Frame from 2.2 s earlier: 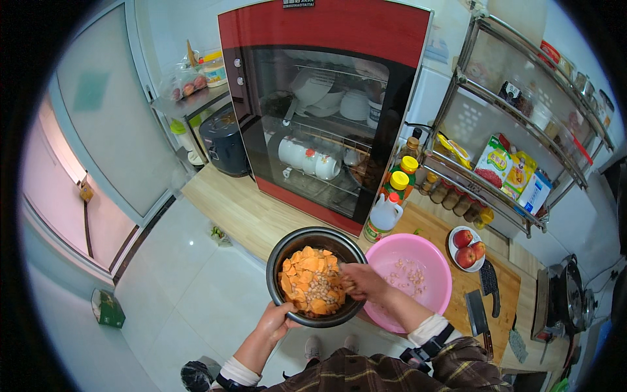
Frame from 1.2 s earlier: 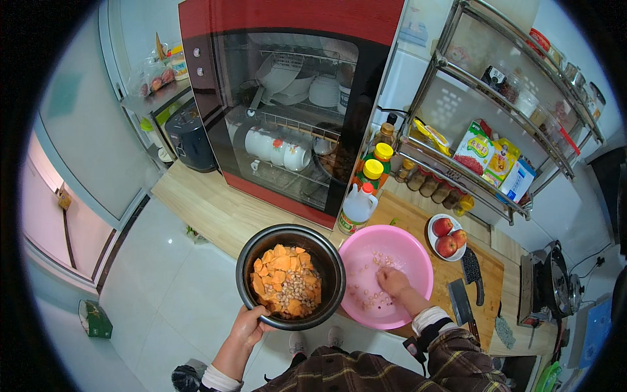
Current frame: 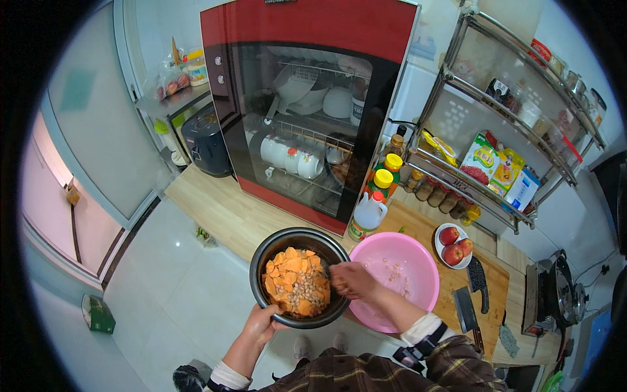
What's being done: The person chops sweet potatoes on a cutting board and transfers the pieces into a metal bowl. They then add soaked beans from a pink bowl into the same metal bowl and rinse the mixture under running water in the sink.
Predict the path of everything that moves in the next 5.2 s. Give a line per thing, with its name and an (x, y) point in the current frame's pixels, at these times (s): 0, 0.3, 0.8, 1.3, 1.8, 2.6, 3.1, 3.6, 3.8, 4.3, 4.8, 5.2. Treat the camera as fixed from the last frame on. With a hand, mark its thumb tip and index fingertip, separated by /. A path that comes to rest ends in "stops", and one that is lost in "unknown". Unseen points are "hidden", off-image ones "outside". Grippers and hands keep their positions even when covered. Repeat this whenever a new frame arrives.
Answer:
right hand: (333, 269)/(334, 279) (307, 290)/(306, 285) (383, 268)/(388, 261) (354, 306)/(355, 308) (370, 308)/(370, 310) (373, 277)/(373, 273) (362, 300)/(364, 302) (363, 312)/(361, 311) (373, 285)/(370, 283) (335, 282)/(330, 276) (366, 271)/(368, 275) (357, 307)/(355, 307)

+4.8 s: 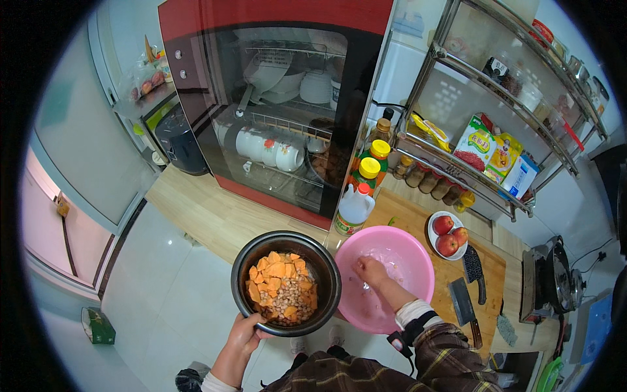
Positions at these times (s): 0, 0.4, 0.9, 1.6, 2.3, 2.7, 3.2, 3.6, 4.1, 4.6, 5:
right hand: (356, 265)/(359, 269) (348, 304)/(347, 304) (374, 270)/(373, 268) (371, 265)/(373, 257) (371, 318)/(370, 315) (377, 308)/(374, 309) (348, 287)/(345, 284) (350, 270)/(352, 264) (364, 281)/(362, 277) (365, 263)/(365, 258) (361, 278)/(361, 279)

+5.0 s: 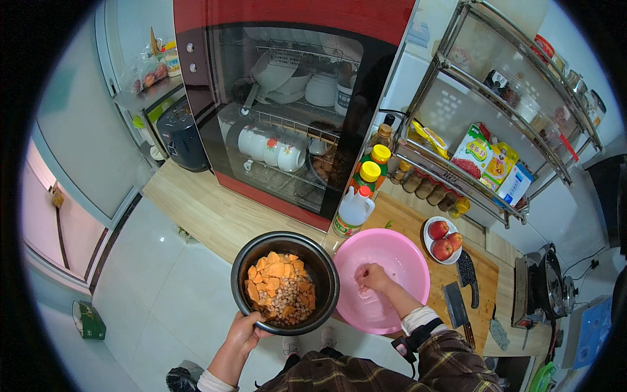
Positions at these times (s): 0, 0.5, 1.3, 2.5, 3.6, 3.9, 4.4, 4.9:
dark metal pot of sweet potato pieces: (285, 283) (284, 284) (284, 286) (284, 289) (298, 291) (367, 303) (443, 389) outside
left hand: (262, 318)/(266, 306) (262, 315)/(267, 304) (260, 318)/(265, 307) (260, 325)/(263, 312) (255, 319)/(267, 300) (309, 321)/(327, 303) (418, 386)/(426, 379) outside
right hand: (357, 279)/(357, 280) (315, 288)/(313, 281) (381, 298)/(381, 296) (376, 270)/(375, 270) (333, 314)/(334, 309) (367, 346)/(367, 333) outside unknown

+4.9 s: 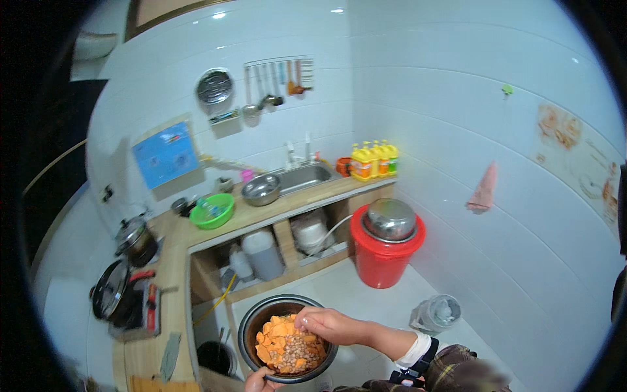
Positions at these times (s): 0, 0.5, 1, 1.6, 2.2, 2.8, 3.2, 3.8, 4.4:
dark metal pot of sweet potato pieces: (288, 338) (323, 265) (389, 217) (422, 187) (442, 174) (440, 171) (440, 171) (440, 171) (444, 178)
pink hand towel: (483, 190) (483, 190) (483, 190) (484, 189) (469, 167) (472, 163) (471, 168) (477, 174) (473, 163)
left hand: (268, 371)/(271, 359) (299, 282)/(305, 278) (368, 226)/(371, 226) (404, 191)/(408, 192) (425, 177)/(429, 181) (424, 173)/(428, 177) (424, 174)/(428, 178) (424, 174)/(428, 178) (424, 180)/(428, 184)
right hand: (304, 323)/(298, 328) (415, 262)/(416, 258) (477, 219)/(480, 219) (489, 199)/(493, 203) (470, 172)/(469, 178) (470, 174)/(470, 175) (469, 171)/(465, 176) (477, 184)/(474, 187) (474, 173)/(471, 174)

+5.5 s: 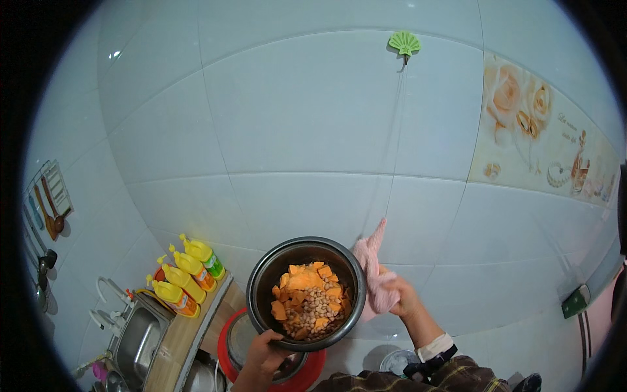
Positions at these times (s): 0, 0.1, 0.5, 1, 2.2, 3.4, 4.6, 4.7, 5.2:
dark metal pot of sweet potato pieces: (307, 293) (305, 290) (311, 293) (305, 280) (312, 289) outside (133, 363) (130, 358) (128, 345)
pink hand towel: (375, 272) (373, 277) (334, 218) (374, 257) (368, 232) (391, 261) hidden hidden hidden
left hand: (279, 336)/(288, 317) (278, 333)/(288, 314) (275, 338)/(287, 322) (273, 327)/(283, 307) (294, 333)/(297, 318) outside (134, 385)/(138, 381) (132, 379)/(135, 375) (127, 366)/(132, 366)
right hand: (386, 275)/(368, 267) (373, 293)/(361, 276) (344, 263)/(335, 256) (374, 270)/(361, 269) (363, 267)/(360, 262) (276, 337)/(285, 340) (151, 320)/(154, 314) (147, 317)/(150, 311) (131, 288)/(132, 298)

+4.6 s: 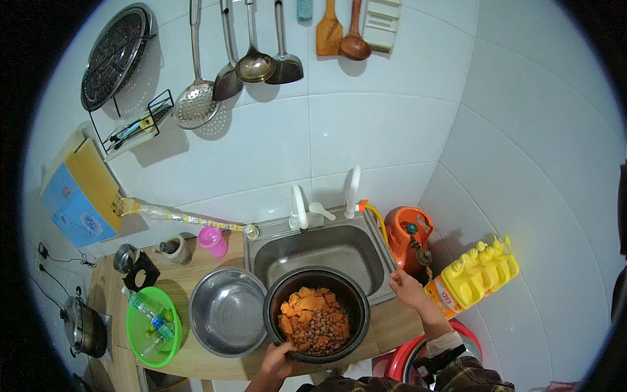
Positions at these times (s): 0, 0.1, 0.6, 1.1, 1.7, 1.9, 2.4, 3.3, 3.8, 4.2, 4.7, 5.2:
dark metal pot of sweet potato pieces: (316, 314) (319, 305) (324, 281) (337, 271) (340, 258) (338, 258) (335, 253) (334, 250) (337, 253) (343, 252) (339, 251) (333, 251)
left hand: (295, 346)/(297, 333) (297, 334)/(300, 324) (299, 307)/(300, 303) (313, 298)/(311, 298) (322, 281)/(316, 284) (319, 281)/(316, 281) (317, 276)/(315, 275) (318, 272)/(319, 271) (321, 272)/(323, 271) (324, 273)/(328, 268) (323, 272)/(327, 268) (317, 272)/(321, 271)
right hand: (390, 282)/(394, 276) (385, 274)/(390, 267) (396, 227)/(381, 233) (371, 220)/(373, 216) (366, 218)/(367, 206) (367, 219)/(367, 210) (367, 227)/(366, 216) (370, 229)/(373, 235) (372, 251)/(379, 246) (379, 249)/(385, 242) (376, 245)/(381, 237) (369, 245)/(376, 238)

